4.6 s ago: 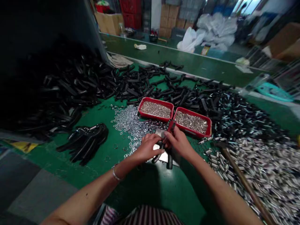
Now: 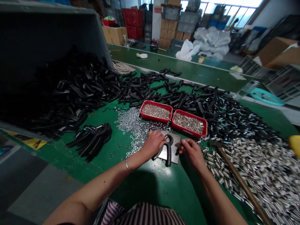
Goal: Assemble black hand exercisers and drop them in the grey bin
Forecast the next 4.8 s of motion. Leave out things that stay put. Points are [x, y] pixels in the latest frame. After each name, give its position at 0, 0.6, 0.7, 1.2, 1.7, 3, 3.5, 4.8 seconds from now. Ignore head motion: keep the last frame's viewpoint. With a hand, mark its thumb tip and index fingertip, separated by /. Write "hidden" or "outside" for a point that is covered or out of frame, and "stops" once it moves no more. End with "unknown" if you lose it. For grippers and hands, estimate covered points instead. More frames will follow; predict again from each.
wooden-handled hammer: [235, 173] [235, 173] [235, 173] [235, 173] [235, 173] [237, 160] [180, 150] [198, 168]
left hand: [167, 142]/[165, 142] [163, 144]/[165, 142] [162, 146]/[166, 141] [156, 115]/[157, 115] [152, 109]/[152, 109] [156, 134]/[157, 133] [154, 132]/[154, 132] [167, 133]/[166, 134]
right hand: [182, 140]/[181, 142] [181, 142]/[179, 142] [178, 141]/[176, 141] [179, 140]/[179, 141] [167, 141]/[167, 142] [228, 161]/[231, 162] [180, 154]/[183, 158] [191, 160]/[187, 164]

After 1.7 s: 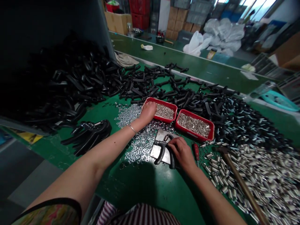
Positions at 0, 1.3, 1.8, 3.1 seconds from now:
wooden-handled hammer: [239, 178] [248, 172] [184, 157] [199, 178]
left hand: [155, 107]/[155, 108] [158, 135]/[159, 134] [156, 134]/[156, 133] [170, 134]/[169, 135]
right hand: [170, 144]/[169, 145] [237, 171]/[239, 172] [184, 160]/[186, 164] [195, 166]/[190, 170]

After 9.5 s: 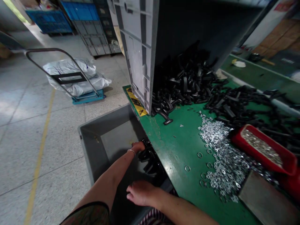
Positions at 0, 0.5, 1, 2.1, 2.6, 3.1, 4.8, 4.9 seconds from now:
black plastic handle: [165, 118] [165, 118] [165, 118] [165, 118] [165, 118] [165, 118] [167, 120] [183, 124]

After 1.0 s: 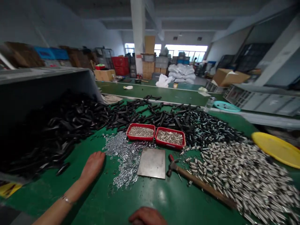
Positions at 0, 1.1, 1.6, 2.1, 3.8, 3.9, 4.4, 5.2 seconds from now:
silver coil spring: hidden [170, 151] [166, 153] [162, 155] [157, 166] [159, 165] [169, 161] [150, 143]
black plastic handle: [62, 168] [62, 168] [62, 168] [62, 168] [61, 169] [80, 158] [158, 160] [150, 161]
left hand: [101, 159]/[104, 159] [162, 155]/[163, 154] unknown

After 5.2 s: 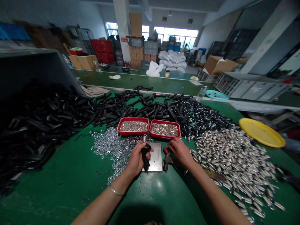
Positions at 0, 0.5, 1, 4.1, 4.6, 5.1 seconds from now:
black plastic handle: [145, 156] [145, 146] [148, 151] hidden hidden [146, 152]
left hand: [146, 144]/[147, 145] [148, 136]/[151, 140] [150, 142]/[151, 143] unknown
right hand: [168, 146]/[167, 148] [167, 143]/[167, 144] [153, 147]/[154, 149] [152, 144]/[151, 155] [150, 150]/[151, 160] [152, 148]/[151, 149]

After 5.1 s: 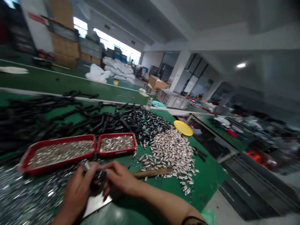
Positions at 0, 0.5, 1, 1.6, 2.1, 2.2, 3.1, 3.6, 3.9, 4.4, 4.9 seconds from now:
wooden-handled hammer: [141, 174] [141, 174] [141, 174] [149, 172] [145, 170] [145, 170] [149, 172] [141, 171] [140, 168] [138, 171] [137, 172]
silver coil spring: hidden [97, 163] [103, 166] [113, 171] stops
black plastic handle: [97, 180] [106, 174] [108, 180] [99, 182] [99, 182] [99, 182] [104, 182] [104, 181] [104, 181] [104, 180] [99, 178]
right hand: [105, 171]/[104, 172] [103, 178]/[106, 181] [111, 178]/[113, 178] [146, 174]/[143, 172] [144, 170]/[142, 168] [145, 171]/[142, 168] [143, 174]/[143, 173] [138, 170]/[138, 174] [138, 169]/[137, 171] [134, 168]/[134, 175] [132, 169]/[129, 165]

